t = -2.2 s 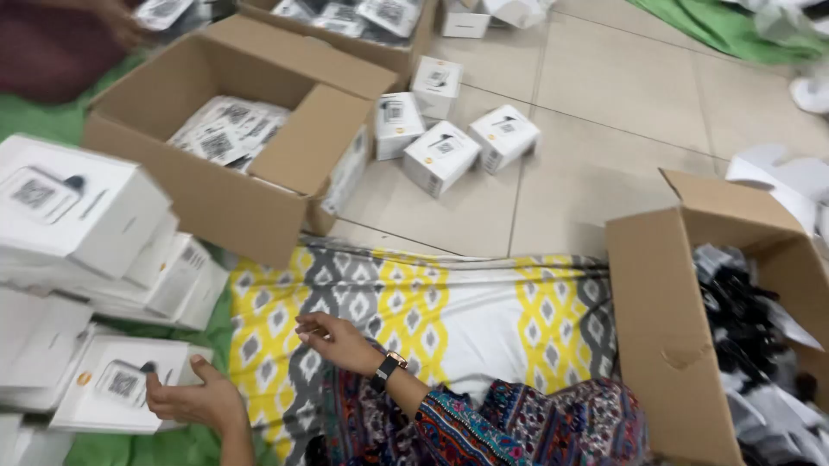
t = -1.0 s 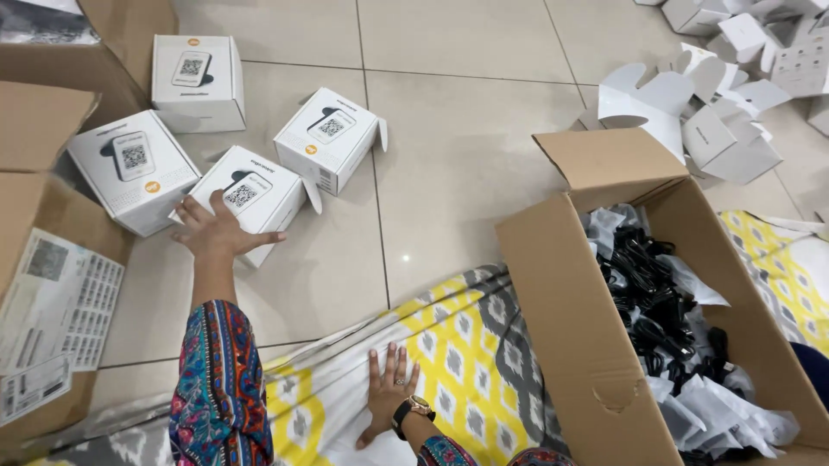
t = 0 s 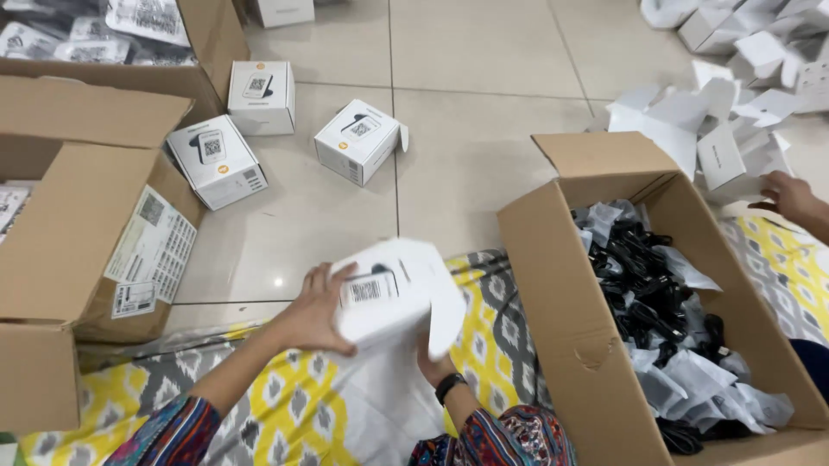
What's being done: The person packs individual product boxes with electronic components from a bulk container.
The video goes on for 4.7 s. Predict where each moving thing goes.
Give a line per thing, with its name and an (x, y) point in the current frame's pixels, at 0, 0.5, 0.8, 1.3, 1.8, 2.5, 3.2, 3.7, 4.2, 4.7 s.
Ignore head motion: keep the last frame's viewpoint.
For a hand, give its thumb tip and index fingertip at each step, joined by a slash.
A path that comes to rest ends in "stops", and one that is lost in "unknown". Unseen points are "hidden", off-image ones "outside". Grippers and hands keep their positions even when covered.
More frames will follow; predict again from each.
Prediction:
white product box with QR code picture: (382, 295) (379, 370) (365, 369) (397, 379) (397, 366) stops
left hand: (350, 351)/(350, 262) (440, 457)/(419, 381) (387, 416)/(396, 384) (369, 321)/(374, 303) (392, 341)/(377, 305) (393, 376)/(390, 327) (422, 380)/(413, 373) (637, 348)/(620, 342) (581, 289)/(584, 268) (597, 274)/(592, 270)
right hand: (433, 328)/(425, 320) (426, 361)/(401, 360) (414, 384)/(409, 367) (385, 429)/(387, 381) (383, 433)/(391, 380) (382, 432)/(389, 387) (479, 355)/(477, 345) (636, 330)/(643, 319) (621, 341)/(639, 310) (627, 338)/(631, 315)

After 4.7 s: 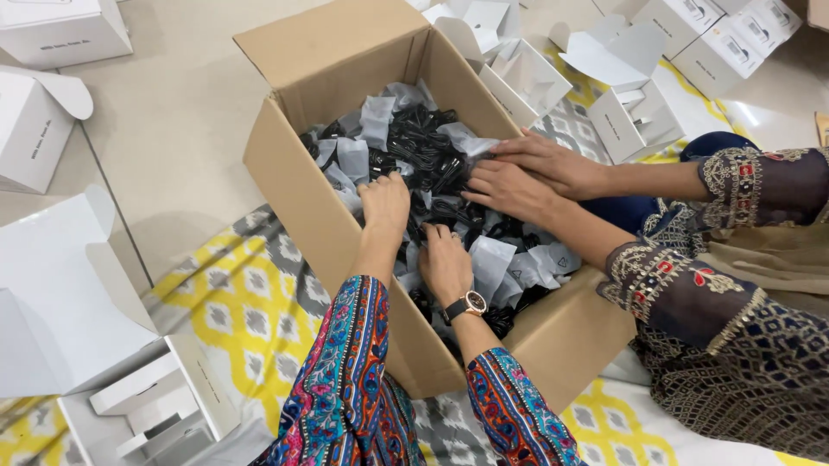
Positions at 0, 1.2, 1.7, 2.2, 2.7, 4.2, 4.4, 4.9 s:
coiled black cable: hidden hidden (147, 343) (95, 432) outside hidden hidden hidden
power adapter in translucent wrap: hidden hidden (196, 343) (238, 394) (232, 407) (184, 398) (187, 387) (182, 383)
left hand: (395, 185)/(390, 183) (400, 181)/(395, 181) (187, 342)/(194, 338) (111, 429)/(91, 421) (184, 454)/(161, 409) (182, 422)/(170, 396) (177, 408)/(175, 388) (165, 396)/(161, 371)
right hand: (427, 250)/(425, 223) (419, 253)/(415, 236) (366, 276)/(365, 265) (246, 375)/(229, 376) (223, 402)/(226, 397) (212, 395)/(182, 361) (216, 401)/(186, 364) (219, 404)/(196, 357)

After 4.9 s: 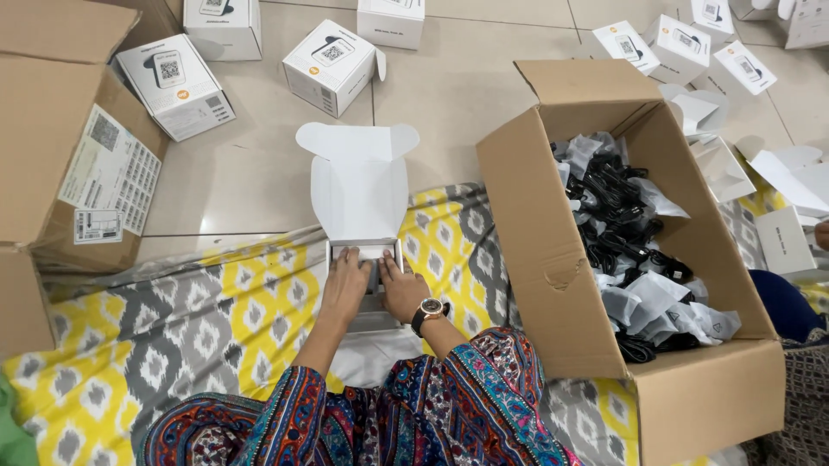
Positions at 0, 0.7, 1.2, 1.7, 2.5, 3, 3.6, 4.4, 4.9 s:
left hand: (358, 275)/(365, 255) (361, 291)/(348, 285) (351, 267)/(345, 255) (370, 282)/(366, 269) (359, 276)/(360, 257) (368, 283)/(363, 272) (378, 262)/(355, 244) (372, 272)/(360, 255) (357, 300)/(353, 283)
right hand: (382, 302)/(382, 259) (379, 301)/(393, 257) (386, 305)/(391, 250) (390, 291)/(388, 255) (381, 306)/(385, 293) (380, 304)/(387, 294) (378, 306)/(383, 290) (377, 309)/(384, 291) (383, 298)/(399, 259)

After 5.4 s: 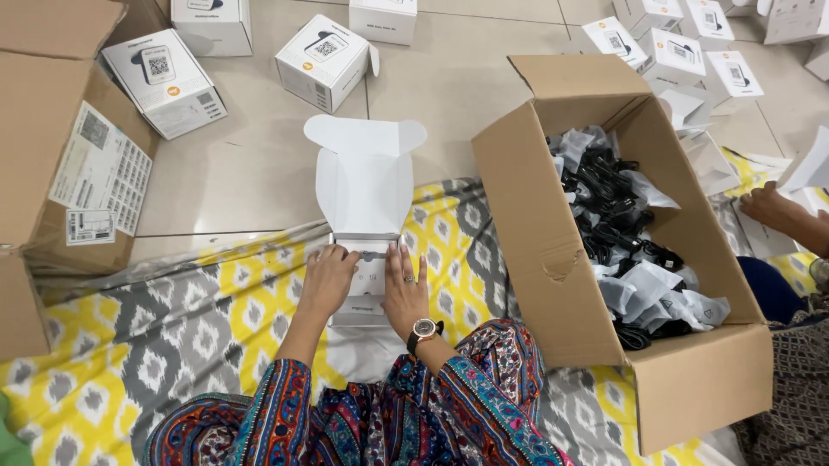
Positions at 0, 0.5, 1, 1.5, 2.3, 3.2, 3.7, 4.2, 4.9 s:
left hand: (357, 268)/(356, 257) (360, 262)/(358, 264) (363, 274)/(367, 252) (355, 290)/(366, 246) (338, 278)/(346, 238) (331, 262)/(326, 251) (332, 286)/(330, 288) (334, 287)/(328, 289) (281, 250)/(280, 238)
right hand: (384, 303)/(392, 251) (387, 288)/(386, 248) (379, 296)/(383, 250) (380, 292)/(396, 249) (382, 287)/(402, 244) (372, 281)/(406, 260) (399, 277)/(402, 265) (400, 278)/(400, 268) (448, 231)/(438, 225)

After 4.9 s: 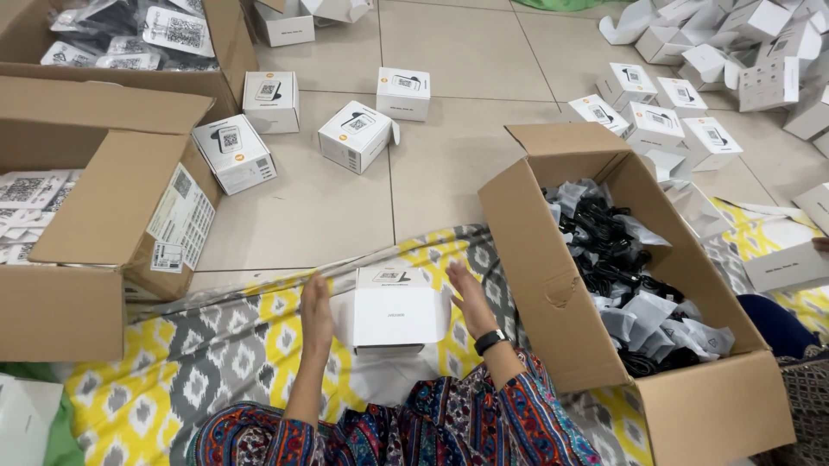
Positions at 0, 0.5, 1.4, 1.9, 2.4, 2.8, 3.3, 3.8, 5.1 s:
white product box with QR code picture: (392, 311) (386, 322) (382, 296) (381, 283) (375, 287) (339, 278) outside outside hidden
left hand: (320, 281)/(317, 273) (371, 343)/(351, 339) (366, 309)/(364, 314) (368, 291)/(344, 281) (348, 282)/(330, 277) (326, 311)/(304, 305) outside outside (340, 303)/(324, 279)
right hand: (461, 268)/(453, 265) (405, 334)/(421, 324) (425, 291)/(419, 292) (404, 279)/(414, 270) (413, 276)/(411, 283) (391, 278)/(381, 284) outside/(45, 435) outside (351, 287)/(349, 286)

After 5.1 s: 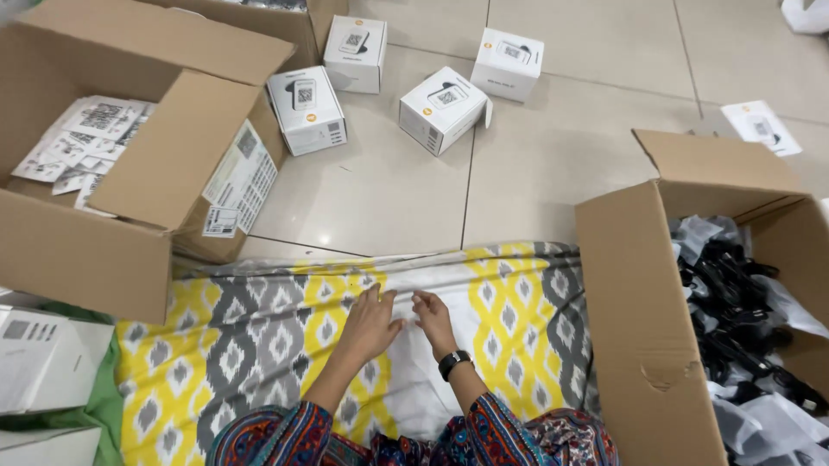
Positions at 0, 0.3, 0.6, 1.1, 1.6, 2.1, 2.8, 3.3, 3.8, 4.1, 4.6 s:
white product box with QR code picture: (443, 110) (443, 110) (441, 99) (408, 183) (387, 228) (413, 232) (437, 302) (434, 299) (455, 321) (451, 333) (443, 323)
left hand: (403, 323)/(390, 290) (410, 203)/(389, 161) (463, 136)/(435, 81) (385, 216)/(394, 169) (371, 240)/(341, 229) (377, 247)/(353, 230) (415, 357)/(412, 314) (405, 368)/(404, 326) (416, 367)/(417, 360) (415, 263)/(423, 237) (451, 323)/(449, 287)
right hand: (416, 298)/(413, 294) (403, 252)/(436, 206) (400, 244)/(440, 193) (454, 231)/(454, 228) (440, 235)/(432, 241) (451, 281)/(451, 275) (398, 367)/(420, 336) (409, 375)/(425, 330) (425, 378)/(424, 348) (431, 378)/(431, 327) (429, 381)/(443, 346)

